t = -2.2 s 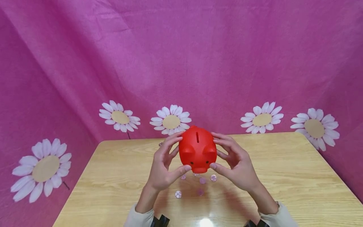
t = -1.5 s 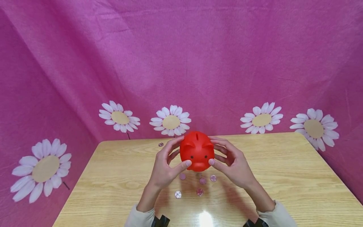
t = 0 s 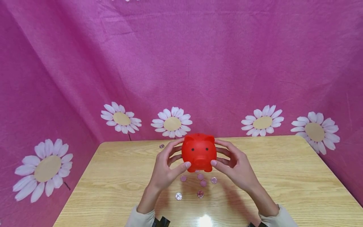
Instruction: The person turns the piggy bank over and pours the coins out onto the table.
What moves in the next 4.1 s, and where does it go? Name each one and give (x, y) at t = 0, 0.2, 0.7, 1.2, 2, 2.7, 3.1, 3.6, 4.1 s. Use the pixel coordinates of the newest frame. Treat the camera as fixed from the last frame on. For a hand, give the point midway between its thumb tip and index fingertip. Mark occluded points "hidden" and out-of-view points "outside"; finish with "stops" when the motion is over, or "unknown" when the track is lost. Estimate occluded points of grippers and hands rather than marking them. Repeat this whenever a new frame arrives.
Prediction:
red piggy bank: (199, 152) (199, 151) (198, 155) (198, 149) (199, 151) (199, 152) (199, 153) (198, 157) (198, 167)
left hand: (190, 149) (190, 150) (191, 148) (190, 151) (191, 149) (191, 150) (191, 151) (192, 154) (195, 162)
right hand: (213, 150) (213, 151) (210, 151) (212, 153) (212, 152) (211, 152) (210, 152) (208, 155) (207, 163)

